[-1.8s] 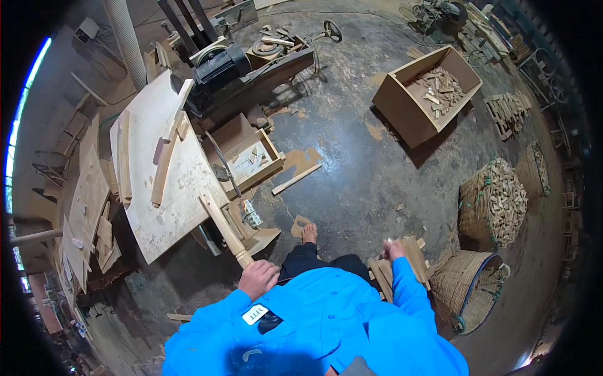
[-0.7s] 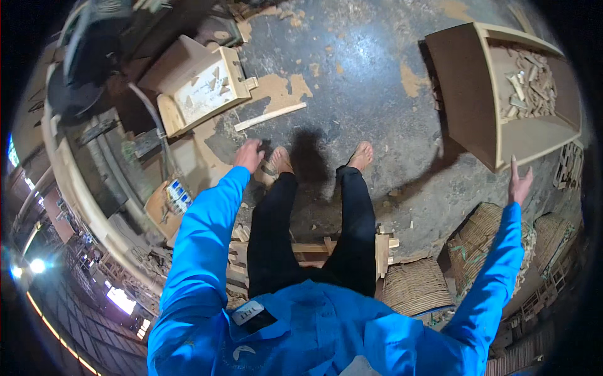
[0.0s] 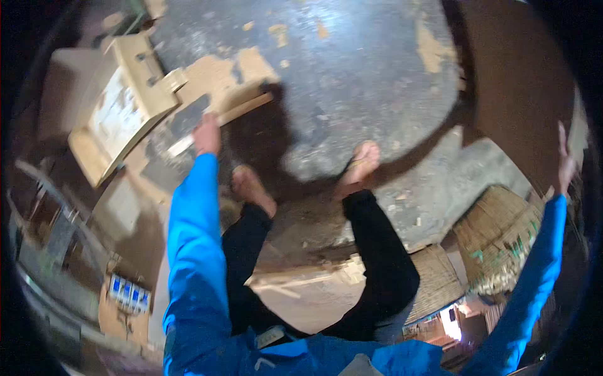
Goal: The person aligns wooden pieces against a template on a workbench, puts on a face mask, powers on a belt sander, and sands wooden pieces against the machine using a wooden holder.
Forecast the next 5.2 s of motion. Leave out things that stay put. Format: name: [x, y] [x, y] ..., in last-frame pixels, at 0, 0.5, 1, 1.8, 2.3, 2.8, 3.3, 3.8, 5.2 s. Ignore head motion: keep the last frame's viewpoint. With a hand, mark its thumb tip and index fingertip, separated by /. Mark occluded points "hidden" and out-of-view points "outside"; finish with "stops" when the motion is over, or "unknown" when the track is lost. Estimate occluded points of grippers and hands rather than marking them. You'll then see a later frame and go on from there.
pale wooden furniture leg with a square end: [220, 121] [215, 177] [241, 335] hidden outside [258, 337] [188, 343] [137, 337] hidden
left hand: [210, 127]/[208, 119] [214, 186]/[212, 174] [262, 304]/[263, 293] outside outside [261, 335]/[271, 327] [205, 345]/[204, 339] [156, 341]/[153, 335] [31, 270]/[29, 270]
right hand: [559, 139]/[556, 129] [499, 145]/[502, 165] outside/[349, 367] outside outside [111, 353]/[98, 331] [130, 352]/[116, 334] [152, 359]/[135, 347] [196, 375]/outside

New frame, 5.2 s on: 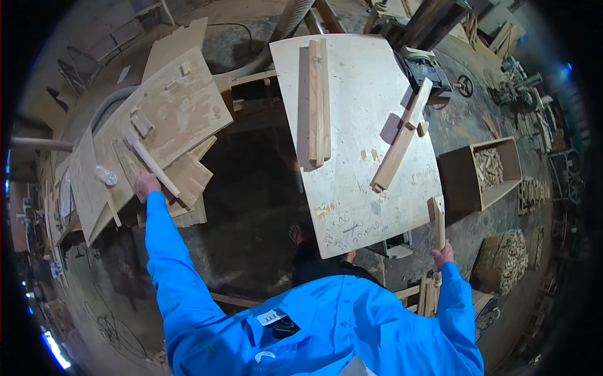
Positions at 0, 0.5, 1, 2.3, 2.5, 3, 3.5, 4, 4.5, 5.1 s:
sliding plywood saw table with guide and wooden handle: [360, 141] [360, 148] [392, 159] [370, 139] [373, 139] [386, 144] [408, 150] [402, 138] [394, 119] [397, 147]
long narrow wooden slat: [324, 99] [324, 99] [322, 99] [384, 130] [385, 129] [376, 123] [371, 116] [370, 106] [369, 93] [372, 111]
left hand: [151, 174]/[140, 171] [295, 170]/[289, 157] [330, 144]/[321, 125] [369, 158]/[367, 137] [371, 154]/[370, 134] [377, 116]/[371, 107] [377, 113]/[372, 104] [376, 102]/[371, 95] [378, 91]/[371, 87] [376, 115]/[374, 101]
right hand: [432, 251]/[437, 240] [426, 248]/[434, 237] [419, 244]/[425, 235] [422, 250]/[428, 242] [422, 250]/[428, 240] [419, 245]/[425, 235] [421, 238]/[423, 239] [420, 228]/[421, 229] [422, 215]/[422, 219] [425, 238]/[425, 241]

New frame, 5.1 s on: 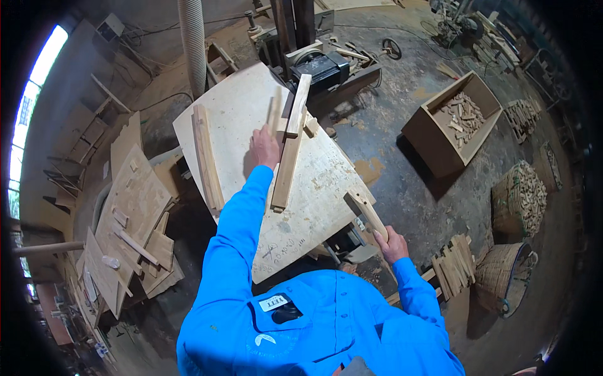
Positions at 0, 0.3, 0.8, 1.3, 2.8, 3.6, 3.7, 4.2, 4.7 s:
sliding plywood saw table with guide and wooden handle: [269, 167] [272, 173] [275, 177] [273, 177] [298, 169] [272, 169] [269, 166] [266, 163] [256, 150]
long narrow wooden slat: [269, 136] [278, 146] [277, 158] [280, 156] [256, 159] [270, 143] [266, 142] [268, 142] [262, 126]
left hand: [274, 137]/[267, 125] [278, 155]/[274, 147] [273, 176]/[266, 166] [283, 153]/[276, 143] [244, 187]/[240, 178] [258, 169]/[252, 162] [261, 157]/[255, 151] [268, 150]/[262, 140] [262, 133]/[256, 125]
right hand: [377, 233]/[383, 234] [378, 241]/[385, 242] [380, 243]/[387, 243] [381, 244]/[387, 245] [365, 232]/[371, 234] [368, 232]/[378, 234] [369, 232]/[378, 233] [367, 231]/[376, 231] [358, 209]/[368, 211]

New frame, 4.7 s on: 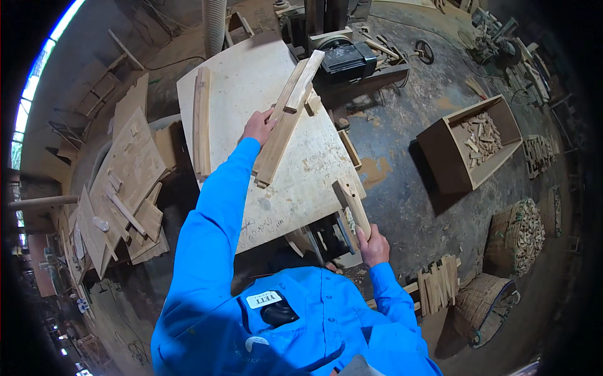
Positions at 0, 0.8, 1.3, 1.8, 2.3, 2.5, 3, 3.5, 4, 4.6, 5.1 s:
sliding plywood saw table with guide and wooden handle: [266, 139] [264, 144] [271, 158] [271, 161] [272, 162] [270, 161] [269, 161] [268, 159] [262, 139] [262, 138] [268, 157]
long narrow wooden slat: [278, 112] [277, 113] [285, 131] [281, 133] [287, 138] [287, 136] [286, 132] [287, 130] [278, 108] [277, 107] [285, 126]
left hand: [276, 120]/[272, 109] [276, 119]/[273, 110] [282, 145]/[276, 129] [275, 167]/[269, 146] [278, 165]/[278, 147] unknown
right hand: [359, 228]/[368, 230] [360, 225]/[368, 228] [367, 247]/[374, 248] [368, 253]/[374, 254] [368, 254]/[374, 255] [367, 256]/[374, 256] [367, 256]/[375, 256] [368, 254]/[375, 254] [359, 226]/[369, 229] [360, 222]/[368, 226] [365, 247]/[372, 249]

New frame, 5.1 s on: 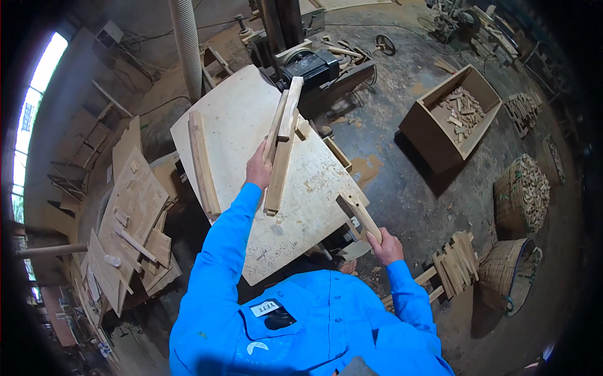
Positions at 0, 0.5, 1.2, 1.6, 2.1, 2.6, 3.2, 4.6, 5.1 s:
sliding plywood saw table with guide and wooden handle: [262, 169] [264, 172] [263, 174] [264, 171] [259, 164] [253, 146] [258, 161] [265, 174] [264, 170]
long narrow wooden slat: [271, 139] [269, 148] [268, 147] [270, 143] [265, 134] [261, 117] [266, 131] [271, 141] [270, 137]
left hand: [270, 159]/[265, 141] [264, 173]/[256, 161] [267, 169]/[262, 158] [271, 159]/[264, 149] [266, 145]/[259, 134] [263, 126]/[256, 117] [269, 138]/[262, 132] [269, 154]/[264, 146] [273, 149]/[266, 136]
right hand: [369, 234]/[377, 235] [369, 239]/[377, 240] [370, 239]/[378, 240] [370, 241]/[379, 242] [364, 230]/[374, 231] [354, 204]/[364, 207] [362, 217]/[372, 221] [370, 240]/[379, 243] [369, 240]/[379, 241]

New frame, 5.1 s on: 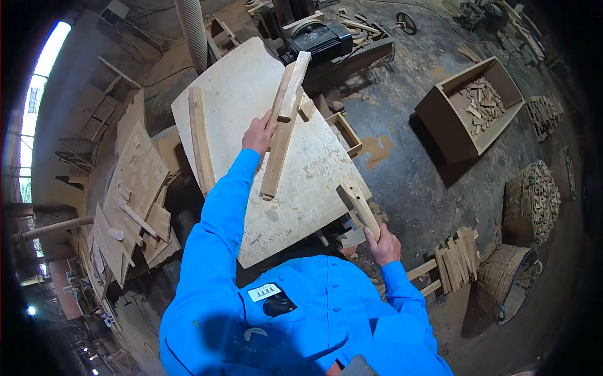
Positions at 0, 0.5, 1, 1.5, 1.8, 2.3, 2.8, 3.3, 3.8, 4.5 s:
sliding plywood saw table with guide and wooden handle: [264, 148] [257, 136] [253, 125] [255, 137] [271, 154] [277, 162] [262, 151] [263, 147] [261, 143] [255, 125]
long narrow wooden slat: [273, 113] [270, 100] [266, 91] [268, 102] [270, 111] [256, 113] [271, 110] [272, 108] [273, 102] [268, 86]
left hand: [275, 125]/[270, 111] [272, 109]/[267, 97] [269, 95]/[265, 83] [272, 105]/[266, 98] [271, 115]/[266, 107] [247, 120]/[241, 115] [269, 119]/[265, 114] [274, 113]/[268, 105] [274, 103]/[270, 93] [269, 84]/[266, 76]
right hand: [367, 229]/[378, 232] [363, 209]/[372, 213] [355, 189]/[367, 193] [359, 203]/[371, 208] [364, 224]/[374, 225] [361, 226]/[370, 227] [364, 227]/[374, 228] [364, 228]/[374, 229] [363, 224]/[375, 226] [355, 196]/[367, 199]

